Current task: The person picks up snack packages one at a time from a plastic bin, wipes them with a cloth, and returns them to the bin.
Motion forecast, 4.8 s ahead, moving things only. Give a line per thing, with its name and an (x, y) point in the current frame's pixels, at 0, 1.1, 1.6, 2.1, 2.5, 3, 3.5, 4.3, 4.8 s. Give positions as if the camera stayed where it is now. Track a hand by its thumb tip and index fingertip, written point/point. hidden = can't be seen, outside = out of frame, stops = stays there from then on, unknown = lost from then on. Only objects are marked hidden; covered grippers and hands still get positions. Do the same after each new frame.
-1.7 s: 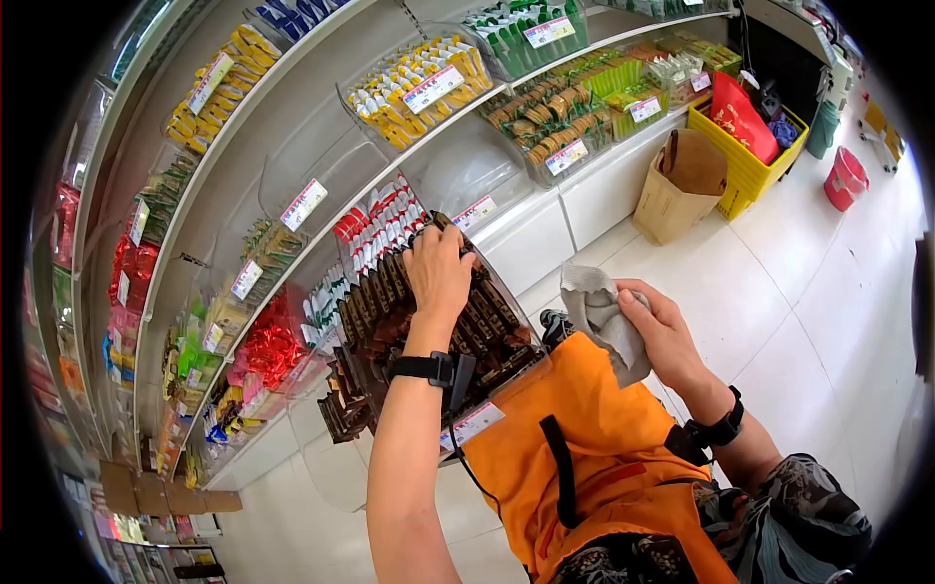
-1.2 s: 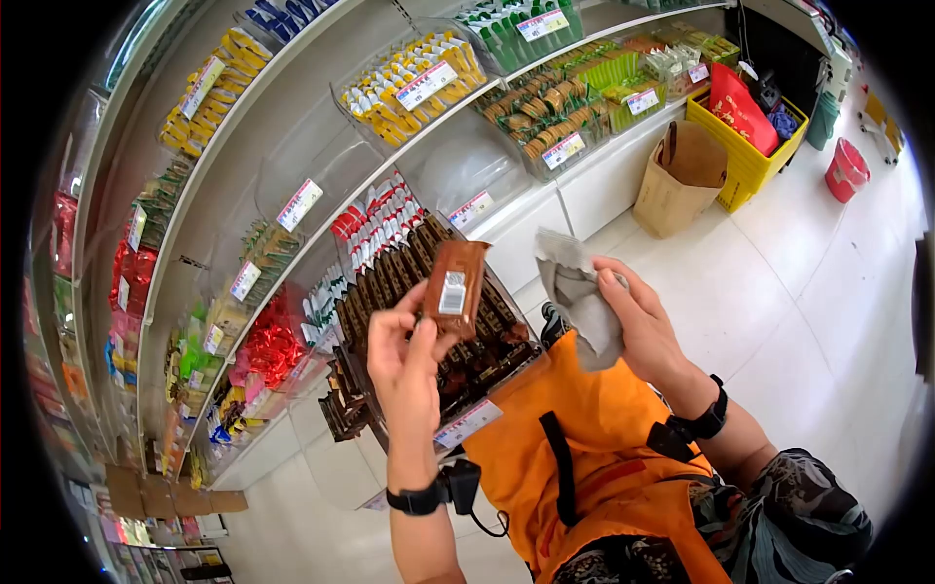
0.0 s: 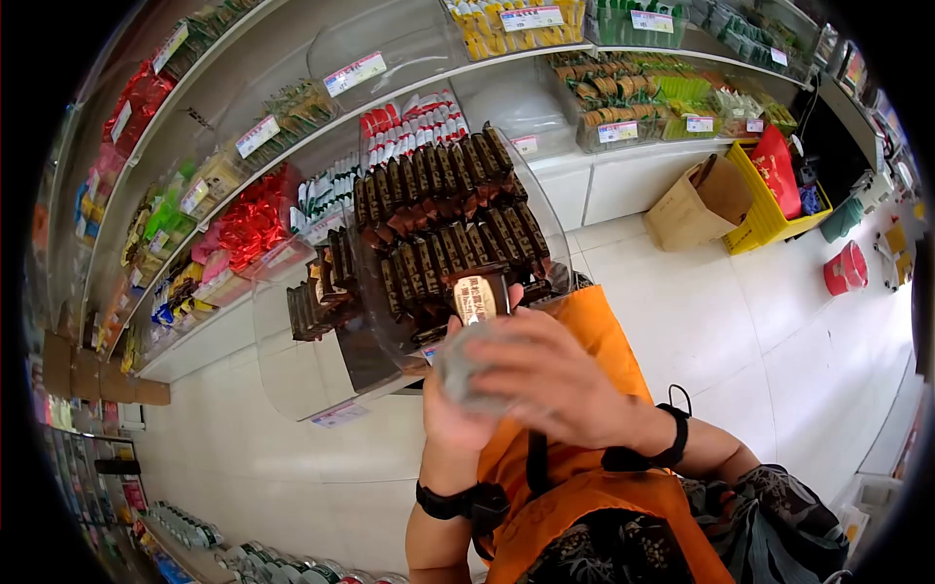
gray cloth: (467, 368) (512, 348) (563, 317) (598, 299) (568, 247) (498, 189) (515, 184) (573, 331) (465, 412)
brown snack package: (478, 302) (461, 368) (274, 299) (307, 287) (314, 275) (297, 298) (311, 282) (295, 311) (295, 311)
brown snack package: hidden hidden hidden hidden hidden (497, 141) (507, 138) (480, 392) (518, 298)
left hand: (440, 330)/(477, 304) (422, 367)/(397, 311) (263, 315)/(262, 310) (299, 301)/(309, 292) (321, 286)/(319, 291) (308, 286)/(321, 295) (316, 293)/(320, 299) (432, 305)/(520, 337) (447, 339)/(480, 308)
right hand: (517, 390)/(499, 361) (501, 401)/(485, 346) (554, 319)/(551, 297) (588, 298)/(583, 282) (555, 253)/(548, 231) (519, 184)/(512, 166) (533, 179)/(533, 172) (573, 341)/(538, 340) (482, 387)/(441, 366)

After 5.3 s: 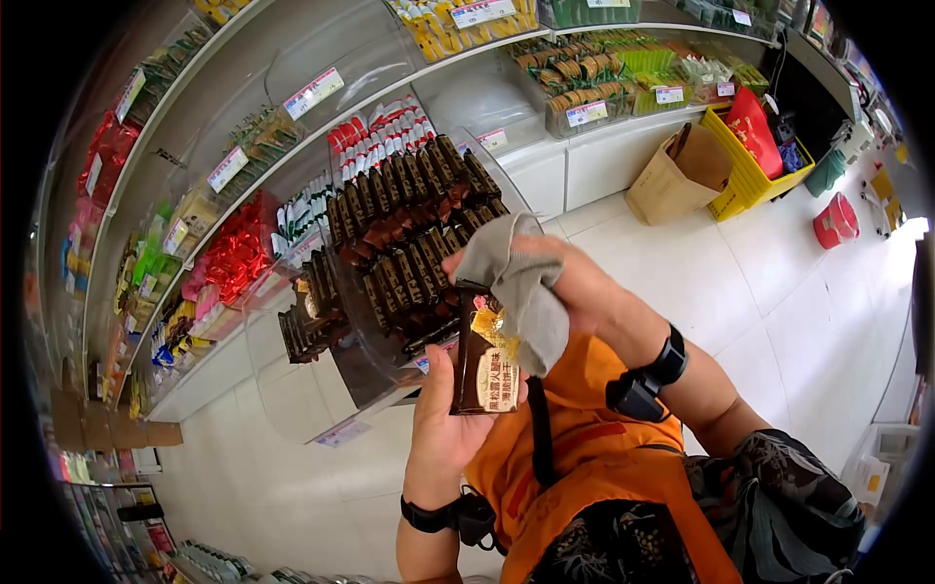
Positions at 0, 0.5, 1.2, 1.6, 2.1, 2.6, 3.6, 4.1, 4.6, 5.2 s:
gray cloth: (519, 289) (499, 385) (567, 316) (547, 243) (461, 172) (501, 197) (550, 271) (494, 352) (513, 350) (558, 323)
brown snack package: (488, 355) (391, 331) (298, 314) (289, 320) (299, 303) hidden hidden hidden hidden hidden
brown snack package: hidden hidden hidden hidden (450, 148) (450, 159) (473, 336) (490, 370) (455, 313) (261, 336)
left hand: (440, 346)/(485, 329) (366, 329)/(374, 307) (296, 306)/(296, 311) (298, 282)/(291, 292) (288, 289)/(281, 307) (275, 288)/(289, 271) (430, 342)/(454, 304) (465, 356)/(483, 323) (442, 346)/(449, 315) (259, 344)/(251, 343)
right hand: (496, 231)/(464, 252) (484, 342)/(467, 362) (570, 263)/(544, 287) (539, 203)/(526, 223) (472, 189)/(461, 167) (485, 171)/(488, 156) (543, 252)/(528, 226) (471, 309)/(457, 295) (493, 291)/(468, 305) (563, 277)/(541, 289)

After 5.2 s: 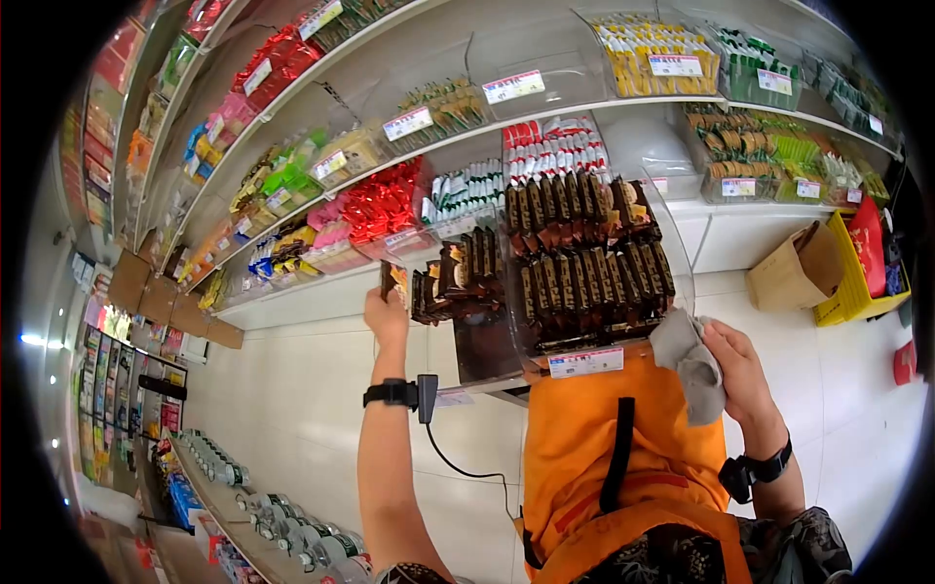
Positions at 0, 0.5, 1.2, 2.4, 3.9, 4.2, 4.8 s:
gray cloth: (690, 364) (709, 359) (705, 265) (631, 198) hidden hidden (660, 462)
brown snack package: (394, 285) (412, 277) (427, 278) (444, 270) hidden hidden hidden
brown snack package: (634, 206) (634, 206) (634, 206) (639, 191) hidden hidden (608, 399)
left hand: (390, 290)/(381, 286) (407, 283)/(408, 286) (426, 279)/(425, 277) (471, 283)/(453, 270) (556, 393)/(592, 362) unknown
right hand: (706, 326)/(684, 331) (728, 324)/(705, 328) (711, 230)/(697, 217) (649, 227)/(635, 213) (608, 449)/(596, 426) unknown

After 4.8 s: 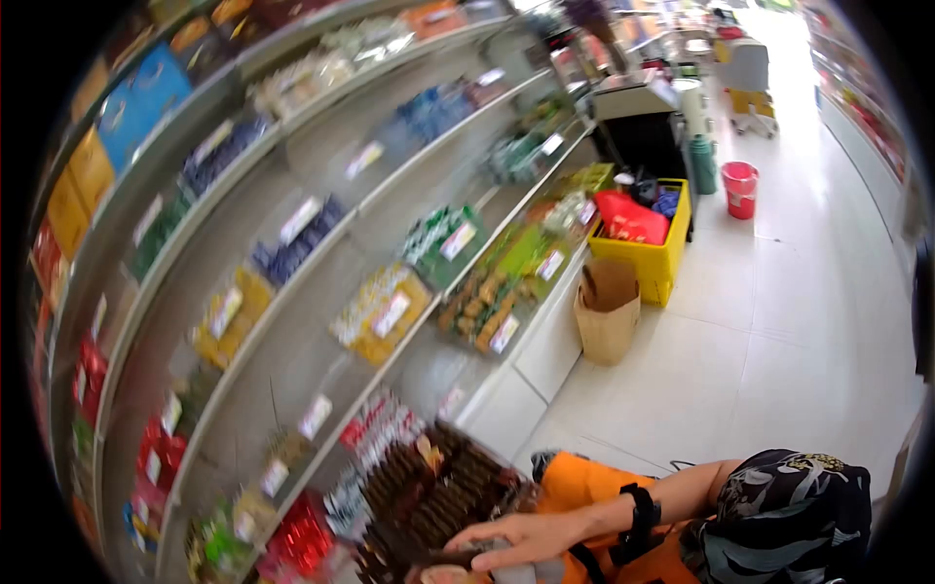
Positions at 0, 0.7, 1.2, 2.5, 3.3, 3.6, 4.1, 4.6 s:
gray cloth: (519, 572) (516, 539) (512, 534) hidden hidden hidden (474, 523) (480, 561)
brown snack package: (443, 571) (445, 556) outside (366, 578) (364, 583) hidden hidden hidden
brown snack package: (430, 454) (430, 454) (430, 454) (427, 449) (414, 440) (430, 566) (474, 580) (484, 574)
left hand: (429, 569)/(432, 562) (433, 568)/(418, 556) outside (365, 583)/(367, 583) outside/(357, 583) (349, 563)/(381, 554) (441, 564)/(451, 542) (439, 557)/(461, 527)
right hand: (477, 560)/(449, 548) (478, 521)/(475, 518) (480, 519)/(479, 519) (451, 469)/(445, 465) (444, 470)/(439, 463) (487, 552)/(472, 559) (467, 518)/(440, 512) (461, 549)/(444, 541)

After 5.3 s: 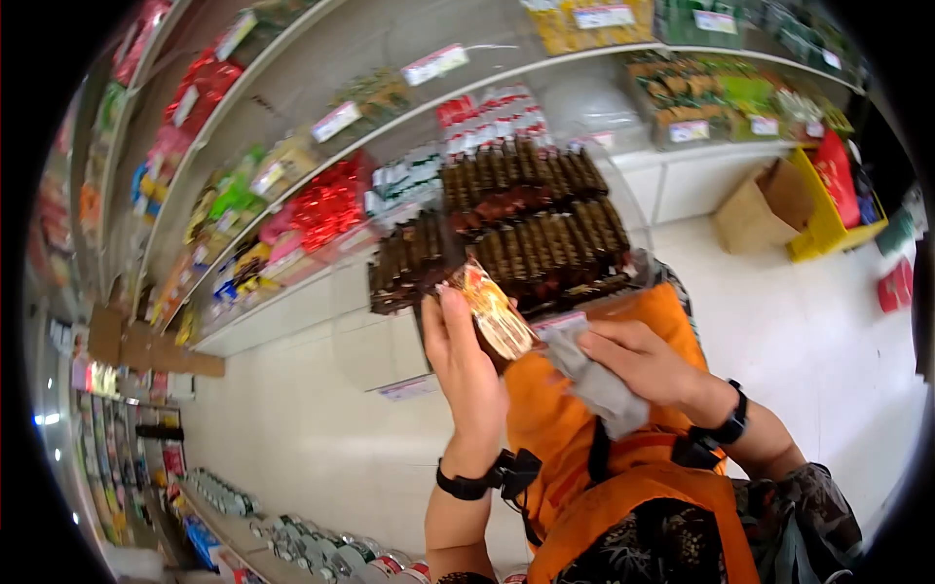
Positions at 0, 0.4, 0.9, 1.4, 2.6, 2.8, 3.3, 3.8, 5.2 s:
gray cloth: (596, 380) (639, 366) (660, 361) (647, 374) hidden hidden hidden (675, 307) (623, 335)
brown snack package: (491, 311) (351, 279) (354, 272) (360, 277) (371, 260) (365, 274) (369, 271) hidden hidden
brown snack package: hidden hidden hidden hidden hidden (543, 161) (569, 153) (578, 242) (572, 351)
left hand: (436, 292)/(460, 284) (352, 278)/(334, 277) (353, 270)/(356, 271) (355, 275)/(363, 275) (377, 257)/(357, 255) (372, 281)/(353, 267) (378, 293)/(369, 261) (375, 246)/(379, 227) (561, 341)/(579, 322)
right hand: (586, 334)/(564, 352) (637, 321)/(613, 343) (658, 319)/(636, 343) (643, 339)/(628, 359) (554, 211)/(535, 188) (546, 202)/(531, 178) (566, 188)/(562, 183) (642, 250)/(632, 250) (594, 261)/(556, 266)

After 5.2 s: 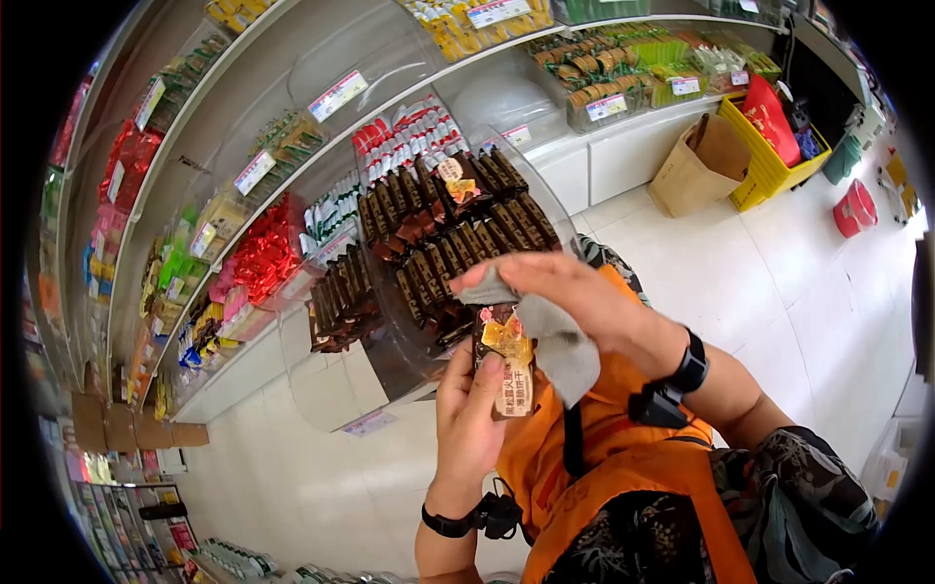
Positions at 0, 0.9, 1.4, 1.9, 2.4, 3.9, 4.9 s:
gray cloth: (552, 334) (537, 320) (542, 318) (545, 320) (545, 319) (534, 202) (590, 385)
brown snack package: (504, 361) (300, 319) (283, 329) (292, 313) (307, 307) (312, 297) (297, 319)
brown snack package: (457, 181) (457, 181) (457, 181) (457, 181) (457, 181) (457, 181) (491, 366)
left hand: (489, 354)/(507, 330) (302, 319)/(292, 331) (279, 325)/(279, 334) (294, 313)/(286, 315) (306, 307)/(300, 298) (312, 300)/(303, 289) (403, 329)/(461, 323)
right hand: (505, 266)/(470, 280) (534, 266)/(522, 276) (541, 264)/(525, 275) (547, 265)/(531, 276) (546, 266)/(529, 277) (492, 169)/(470, 157) (565, 374)/(541, 381)

